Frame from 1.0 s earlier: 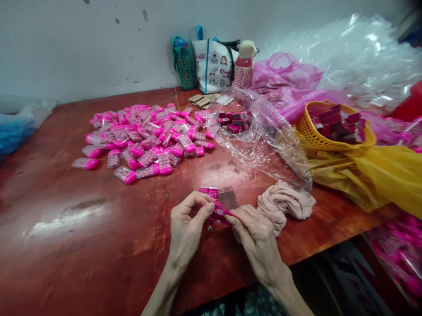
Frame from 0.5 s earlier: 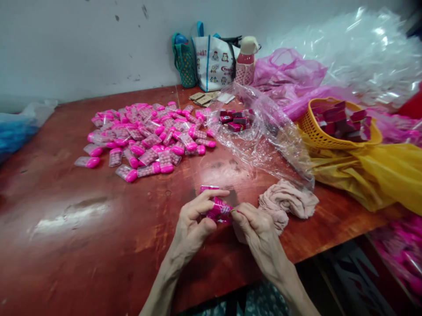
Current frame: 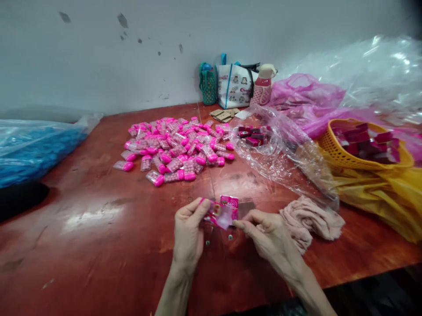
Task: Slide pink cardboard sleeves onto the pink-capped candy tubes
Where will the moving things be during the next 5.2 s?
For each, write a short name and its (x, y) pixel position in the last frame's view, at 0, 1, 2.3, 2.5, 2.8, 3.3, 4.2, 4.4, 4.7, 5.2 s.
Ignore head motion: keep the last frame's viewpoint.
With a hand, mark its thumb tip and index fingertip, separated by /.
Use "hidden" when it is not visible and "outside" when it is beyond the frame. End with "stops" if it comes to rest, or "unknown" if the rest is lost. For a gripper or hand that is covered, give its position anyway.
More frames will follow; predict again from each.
pink printed sleeve: (218, 214) (166, 202) (188, 193) (192, 193) (196, 194) (201, 194) (199, 195) (200, 196) (196, 193) (198, 192)
pink-capped candy tube: hidden (206, 184) (209, 211) (210, 212) (212, 210) (210, 209) (207, 212) (208, 213) (203, 215) (206, 212)
left hand: (210, 202)/(211, 204) (158, 198)/(157, 198) (196, 204)/(199, 200) (200, 206)/(206, 200) (207, 205)/(207, 201) (205, 203)/(212, 199) (207, 209)/(210, 202) (206, 208)/(211, 203) (199, 205)/(207, 202) (203, 207)/(206, 198)
right hand: (237, 218)/(243, 233) (199, 183)/(207, 189) (205, 211)/(204, 212) (206, 212)/(204, 216) (209, 213)/(209, 213) (208, 215)/(205, 218) (209, 213)/(207, 223) (209, 215)/(208, 221) (207, 215)/(201, 226) (209, 213)/(203, 223)

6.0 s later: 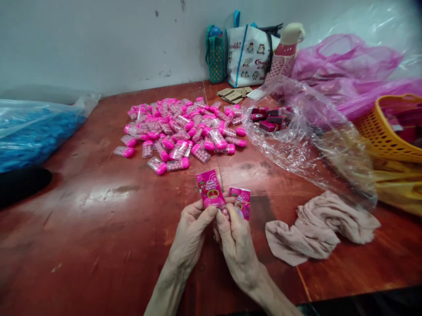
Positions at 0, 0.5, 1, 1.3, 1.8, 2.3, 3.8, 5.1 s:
pink printed sleeve: (210, 189) (203, 182) (204, 182) (207, 183) (191, 189) (204, 182) (193, 190) (209, 189)
pink-capped candy tube: (217, 211) (210, 206) (212, 203) (215, 205) (209, 210) (215, 203) (210, 207) (218, 200)
left hand: (218, 207)/(226, 199) (205, 200)/(217, 194) unknown
right hand: (220, 214)/(214, 220) (210, 217)/(206, 225) (215, 213)/(210, 224) (217, 213)/(215, 226) (211, 220)/(203, 220) (218, 212)/(211, 218) (211, 216)/(205, 227) (220, 209)/(217, 218)

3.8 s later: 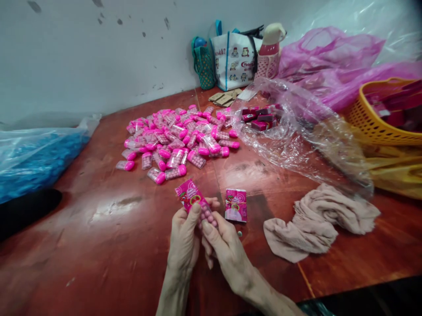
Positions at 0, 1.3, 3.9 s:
pink printed sleeve: (190, 196) (205, 193) (109, 288)
pink-capped candy tube: (204, 212) (213, 204) hidden
left hand: (200, 204)/(208, 201) (211, 207)/(222, 200) (162, 252)/(159, 236)
right hand: (205, 220)/(201, 231) (214, 213)/(212, 222) (241, 207)/(242, 203)

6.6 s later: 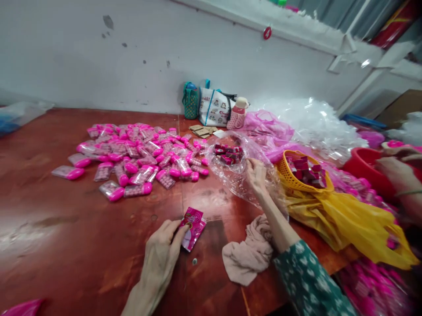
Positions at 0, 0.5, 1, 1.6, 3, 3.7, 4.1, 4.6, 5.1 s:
pink printed sleeve: (192, 219) (189, 224) (190, 228) (179, 236) (184, 231) (176, 232) (160, 227) (148, 231) (147, 225)
stack of flat pink sleeves: (194, 234) (193, 233) (186, 227) stops
left hand: (187, 226)/(188, 226) (180, 225)/(181, 231) (187, 231)/(190, 223) (181, 229)/(180, 231) (180, 229)/(174, 230) (173, 226)/(177, 223) (146, 219)/(145, 219) (134, 218)/(132, 221) (128, 216)/(130, 221)
right hand: (245, 156)/(243, 156) (215, 217)/(211, 219) (189, 233)/(183, 232) (180, 237)/(179, 255) (192, 230)/(190, 245) (186, 230)/(181, 242) (192, 178)/(191, 184) (189, 175)/(184, 174) (184, 179)/(182, 177)

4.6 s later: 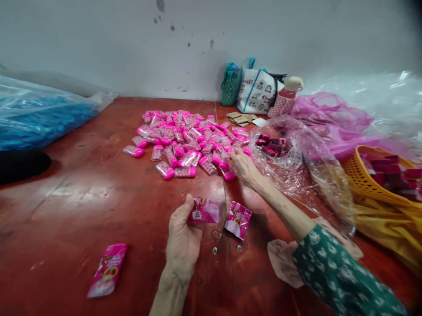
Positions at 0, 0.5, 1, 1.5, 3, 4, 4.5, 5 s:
pink printed sleeve: (205, 211) (204, 206) (213, 203) (213, 207) (222, 200) (226, 194) (230, 191) (252, 201)
pink-capped candy tube: hidden (237, 156) (240, 208) (238, 220) (240, 225) (235, 216) (237, 215) (247, 227)
left hand: (192, 197)/(192, 199) (189, 195)/(191, 199) (198, 201)/(202, 199) (219, 206)/(213, 192) (228, 207)/(229, 204) (231, 210)/(234, 204) (237, 213)/(237, 204) (248, 223)/(251, 217)
right hand: (232, 164)/(226, 162) (231, 167)/(228, 165) (241, 201)/(236, 208) (234, 218)/(230, 214) (230, 226)/(243, 198) (234, 221)/(230, 231) (237, 219)/(230, 221) (257, 211)/(243, 215)

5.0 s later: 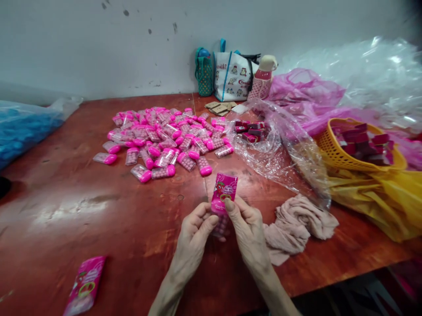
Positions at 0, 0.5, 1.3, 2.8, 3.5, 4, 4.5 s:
pink printed sleeve: (224, 193) (242, 198) (234, 191) (231, 194) (223, 196) (241, 195) (232, 198)
pink-capped candy tube: (220, 219) (226, 215) (224, 214) (222, 209) (228, 221) (249, 218) (240, 223)
left hand: (220, 216)/(225, 209) (229, 219)/(228, 209) (227, 218)/(225, 209) (228, 215)/(223, 206) (226, 205)/(229, 211) (253, 210)/(248, 203) (240, 205)/(244, 209)
right hand: (227, 202)/(216, 208) (227, 204)/(221, 210) (234, 202)/(226, 200) (225, 203)/(218, 205) (255, 267)/(248, 222) unknown

